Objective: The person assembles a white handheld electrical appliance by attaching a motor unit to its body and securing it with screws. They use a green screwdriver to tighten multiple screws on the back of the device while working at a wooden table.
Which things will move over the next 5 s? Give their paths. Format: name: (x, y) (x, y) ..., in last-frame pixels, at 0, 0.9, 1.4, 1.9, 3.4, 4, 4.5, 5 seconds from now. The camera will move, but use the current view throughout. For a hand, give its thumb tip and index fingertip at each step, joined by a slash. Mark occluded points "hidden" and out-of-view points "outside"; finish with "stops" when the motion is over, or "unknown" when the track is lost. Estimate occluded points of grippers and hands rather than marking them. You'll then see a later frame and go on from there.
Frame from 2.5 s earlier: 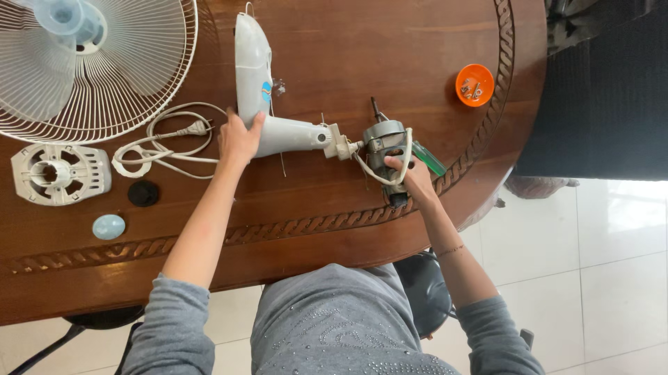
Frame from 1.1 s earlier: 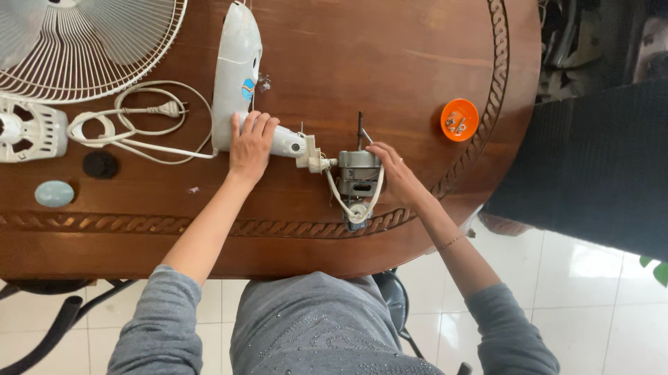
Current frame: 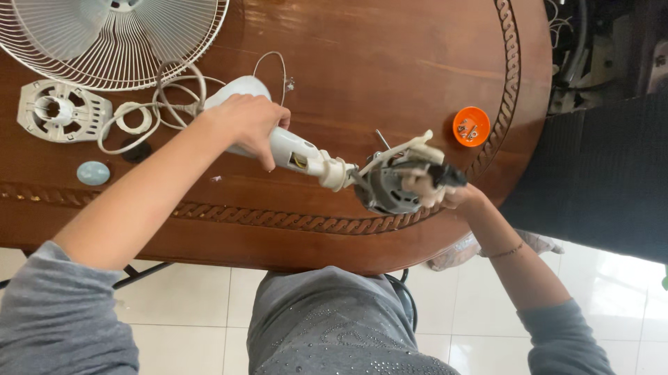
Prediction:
white fan stand with attached motor and cord: (292, 152) (281, 181) (285, 178) (283, 177) (279, 166) (271, 168) (277, 165) (277, 165)
green-handled screwdriver: hidden (396, 150) (396, 150) hidden (443, 186) (399, 235) (382, 207) (386, 208)
left hand: (263, 171)/(277, 130) (273, 178)/(273, 175) (278, 175)/(279, 172) (276, 172)/(279, 159) (298, 191)/(295, 155) (289, 199)/(288, 162) (271, 195)/(270, 162) (262, 181)/(262, 144)
right hand: (411, 177)/(396, 168) (393, 156)/(360, 189) (391, 150)/(360, 187) (399, 162)/(373, 200) (470, 190)/(479, 181) (425, 248)/(436, 241) (384, 231)/(385, 221) (383, 230)/(386, 200)

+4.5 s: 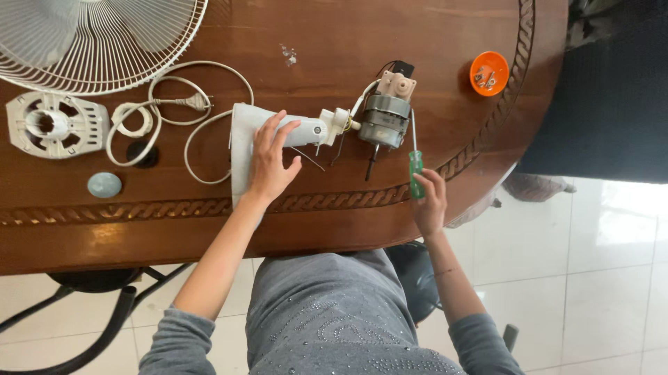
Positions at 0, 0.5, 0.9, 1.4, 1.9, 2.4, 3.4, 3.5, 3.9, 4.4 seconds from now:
white fan stand with attached motor and cord: (299, 130) (299, 130) (307, 126) (303, 107) (298, 123) (305, 129) (321, 117) stops
green-handled screwdriver: (415, 158) (420, 159) (419, 163) (419, 163) (419, 163) (419, 163) (419, 167) (424, 169) (487, 142) (394, 138)
left hand: (298, 159)/(296, 123) (285, 148)/(283, 106) (281, 125)/(286, 100) (273, 120)/(279, 84) (262, 145)/(273, 126) (274, 151)/(282, 137) (349, 165)/(346, 143) (346, 184)/(346, 176) (299, 212)/(289, 209) (338, 167)/(333, 142)
right hand: (414, 185)/(416, 174) (413, 185)/(417, 152) (385, 154)/(407, 101) (397, 127)/(406, 74) (399, 102)/(404, 135) (388, 111)/(400, 147) (407, 188)/(425, 180) (413, 187)/(428, 177) (495, 153)/(508, 145) (396, 142)/(407, 126)

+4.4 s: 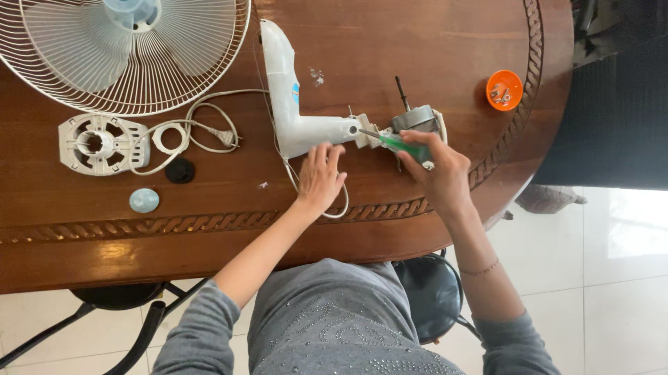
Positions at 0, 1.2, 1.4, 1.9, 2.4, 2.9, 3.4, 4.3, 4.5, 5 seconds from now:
green-handled screwdriver: (395, 144) hidden hidden hidden hidden (328, 125) (360, 116) (406, 127) (408, 127) (398, 140)
left hand: (345, 176)/(340, 151) (333, 159)/(324, 115) (331, 157)/(323, 114) (327, 155)/(322, 112) (323, 154)/(320, 111) (355, 143)/(311, 96) (375, 122)/(369, 105) (380, 123)/(378, 102) (382, 120)/(379, 94) (378, 116)/(373, 106)
right hand: (400, 150)/(410, 134) (374, 140)/(377, 140) (374, 143)/(378, 142) (363, 143)/(358, 111) (349, 132)/(363, 116) (353, 134)/(354, 110) (354, 123)/(356, 93) (368, 115)/(379, 100) (370, 115)/(379, 100) (375, 126)/(374, 114)

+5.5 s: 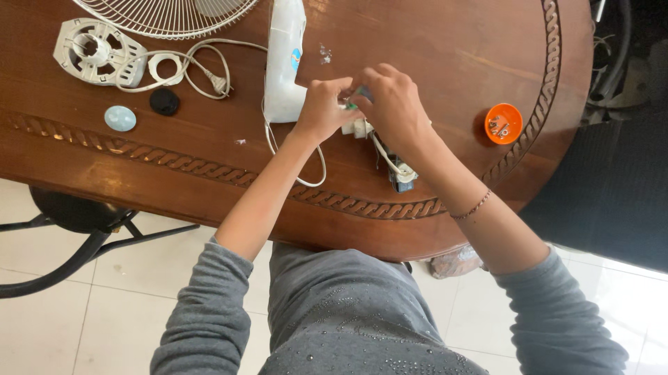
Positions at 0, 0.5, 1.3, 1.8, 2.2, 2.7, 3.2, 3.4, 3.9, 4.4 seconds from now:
green-handled screwdriver: (357, 99) (350, 108) (344, 111) (342, 112) (345, 115) (350, 117) (348, 115) (350, 109) (339, 116) (342, 118)
left hand: (366, 111)/(359, 96) (362, 119)/(364, 92) (355, 119)/(347, 98) (352, 119)/(355, 96) (353, 123)/(351, 101) (353, 125)/(354, 110) (353, 123)/(355, 108) (357, 128)/(350, 114) (326, 128)/(328, 95) (326, 131)/(334, 106)
right hand: (357, 99)/(359, 87) (354, 109)/(353, 89) (352, 116)/(347, 101) (358, 123)/(345, 106) (361, 118)/(350, 102) (365, 124)/(355, 113) (367, 123)/(352, 109) (345, 122)/(362, 108) (336, 134)/(347, 95) (352, 116)/(349, 94)

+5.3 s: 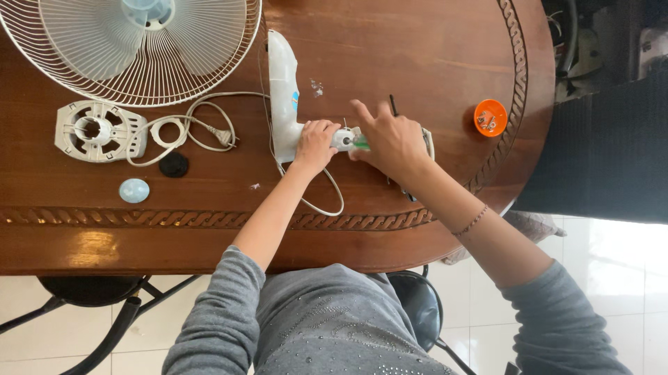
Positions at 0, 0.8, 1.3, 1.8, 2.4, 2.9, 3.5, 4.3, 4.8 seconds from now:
white fan stand with attached motor and cord: (324, 139) (325, 140) (309, 139) (309, 139) (309, 139) (309, 139) (312, 137) (321, 140) (320, 141)
green-handled screwdriver: (361, 144) (359, 147) (356, 139) (352, 137) (350, 132) (350, 134) (353, 136) (351, 140) (353, 143)
left hand: (336, 151)/(339, 126) (337, 152)/(339, 125) (353, 145)/(352, 137) (349, 143)/(347, 134) (347, 142)/(345, 132) (345, 144)/(339, 134) (339, 144)/(341, 132) (334, 152)/(332, 124) (332, 153)/(331, 126)
right hand: (359, 153)/(365, 115) (371, 146)/(360, 136) (362, 141)/(371, 134) (367, 136)/(364, 121) (363, 136)/(364, 129) (363, 137)/(366, 126) (360, 145)/(361, 126) (353, 143)/(363, 129) (359, 149)/(352, 119)

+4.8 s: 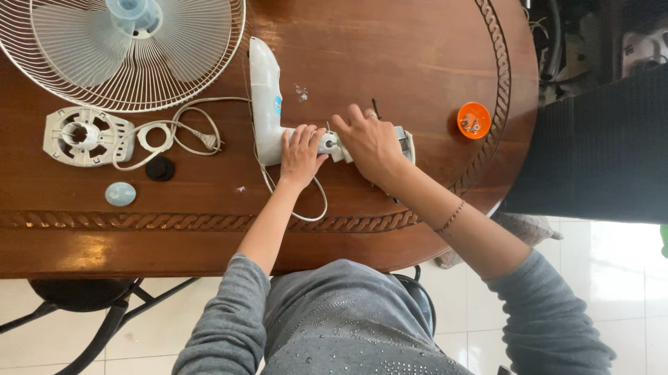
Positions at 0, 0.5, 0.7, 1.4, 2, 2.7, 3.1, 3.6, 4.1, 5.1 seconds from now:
white fan stand with attached motor and cord: (310, 144) (308, 142) (308, 143) (307, 143) (308, 145) (307, 146) (306, 146) (307, 145) (304, 146) (307, 159)
green-handled screwdriver: (340, 144) (339, 142) (338, 143) (337, 143) (339, 144) (336, 146) (342, 150) (369, 202) (357, 206) (361, 215)
left hand: (325, 156)/(322, 130) (324, 155)/(321, 128) (324, 155)/(321, 129) (322, 156)/(320, 129) (322, 157)/(320, 131) (322, 158)/(321, 132) (322, 161)/(320, 134) (314, 167)/(319, 130) (311, 168)/(307, 135) (310, 179)/(321, 161)
right hand: (347, 149)/(337, 120) (346, 144)/(330, 111) (347, 136)/(343, 120) (336, 149)/(331, 112) (356, 144)/(329, 106) (347, 156)/(336, 129) (362, 156)/(348, 138) (378, 213)/(381, 198) (365, 211)/(366, 191) (333, 173)/(327, 152)

